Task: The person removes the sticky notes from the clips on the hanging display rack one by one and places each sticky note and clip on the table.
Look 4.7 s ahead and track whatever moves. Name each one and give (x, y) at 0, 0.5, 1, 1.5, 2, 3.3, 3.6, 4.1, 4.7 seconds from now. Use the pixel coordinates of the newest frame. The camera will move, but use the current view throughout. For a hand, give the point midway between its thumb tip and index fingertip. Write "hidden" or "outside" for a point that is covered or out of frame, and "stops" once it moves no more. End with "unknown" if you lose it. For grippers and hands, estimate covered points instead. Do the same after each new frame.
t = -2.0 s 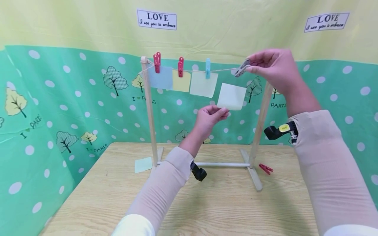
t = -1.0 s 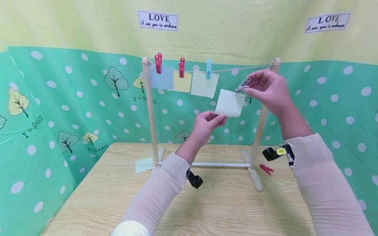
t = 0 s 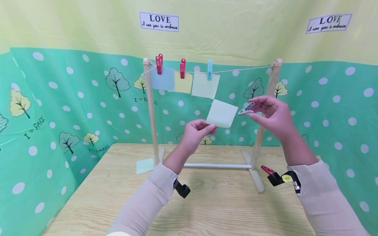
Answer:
pale green sticky note: (221, 113) (216, 118) (206, 123) (191, 129) (177, 136) (138, 151) (133, 153) (125, 155) (119, 157)
grey clothespin: (246, 109) (250, 120) (252, 129) (254, 136) (257, 140) (276, 157) (281, 159) (284, 166) (288, 171)
left hand: (213, 127) (207, 131) (197, 137) (182, 142) (167, 149) (125, 159) (121, 162) (114, 167) (109, 168)
right hand: (249, 108) (253, 120) (257, 130) (259, 137) (261, 143) (281, 159) (285, 161) (288, 168) (292, 172)

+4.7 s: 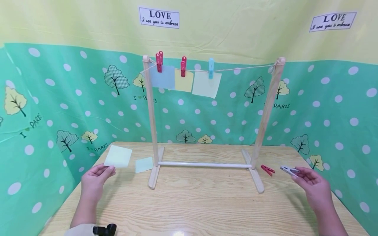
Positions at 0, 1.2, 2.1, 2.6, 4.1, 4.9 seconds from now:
pale green sticky note: (118, 157) (120, 164) (122, 166) stops
grey clothespin: (289, 171) (285, 177) (284, 179) stops
left hand: (108, 167) (109, 168) (110, 169) (112, 172) (128, 157) (140, 155)
right hand: (293, 173) (290, 179) (288, 181) (288, 182) (281, 161) (272, 154)

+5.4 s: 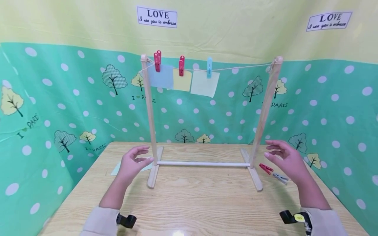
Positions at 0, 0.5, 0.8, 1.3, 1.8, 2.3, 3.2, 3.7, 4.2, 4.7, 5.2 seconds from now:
left hand: (148, 153) (154, 149) (160, 147) (167, 141) (174, 134) (182, 125) (191, 109) (198, 104) (198, 97) (197, 95) (198, 94)
right hand: (265, 148) (263, 144) (262, 140) (259, 130) (256, 121) (251, 107) (231, 84) (221, 73) (213, 58) (207, 57) (207, 60)

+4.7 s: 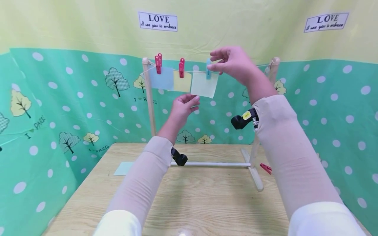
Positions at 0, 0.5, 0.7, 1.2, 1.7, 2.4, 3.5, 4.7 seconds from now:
pale green sticky note: (204, 85) (204, 85) (204, 84) (204, 85) (204, 87) (203, 91) (202, 97) (185, 111)
light blue clothespin: (209, 68) (209, 69) (209, 69) (210, 70) (212, 68) (215, 67) (232, 85) (253, 112)
left hand: (197, 96) (198, 95) (198, 94) (197, 94) (197, 96) (196, 100) (193, 106) (177, 120)
right hand: (206, 59) (206, 62) (206, 63) (208, 64) (212, 60) (217, 61) (237, 84) (257, 111)

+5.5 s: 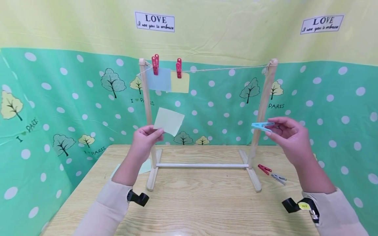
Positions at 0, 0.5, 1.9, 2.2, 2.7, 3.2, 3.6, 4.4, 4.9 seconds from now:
pale green sticky note: (169, 121) (159, 127) (137, 149) (131, 152) (120, 156) (113, 161) (111, 166) (104, 173) (105, 174)
light blue clothespin: (262, 127) (268, 136) (284, 159) (288, 162) (288, 168) (287, 173) (285, 178) (280, 182) (279, 182)
left hand: (160, 130) (150, 136) (125, 156) (119, 159) (106, 164) (100, 169) (96, 173) (89, 181) (90, 183)
right hand: (267, 127) (273, 138) (289, 160) (292, 163) (291, 169) (290, 175) (290, 181) (285, 184) (283, 184)

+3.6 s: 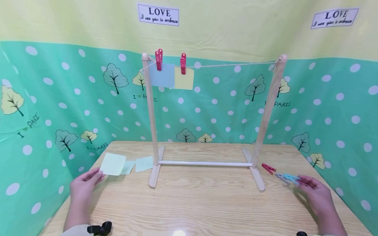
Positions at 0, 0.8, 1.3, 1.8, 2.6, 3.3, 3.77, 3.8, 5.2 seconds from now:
pale green sticky note: (113, 164) (106, 171) (107, 172) (108, 173) (110, 176) stops
light blue clothespin: (291, 179) (285, 183) (283, 182) (282, 185) stops
left hand: (98, 170) (91, 177) (92, 180) (91, 179) (90, 178) (107, 166) (116, 163) (117, 163) (146, 160)
right hand: (295, 182) (290, 185) (288, 184) (287, 187) (288, 185) (285, 177) (282, 175) (282, 175) (267, 164)

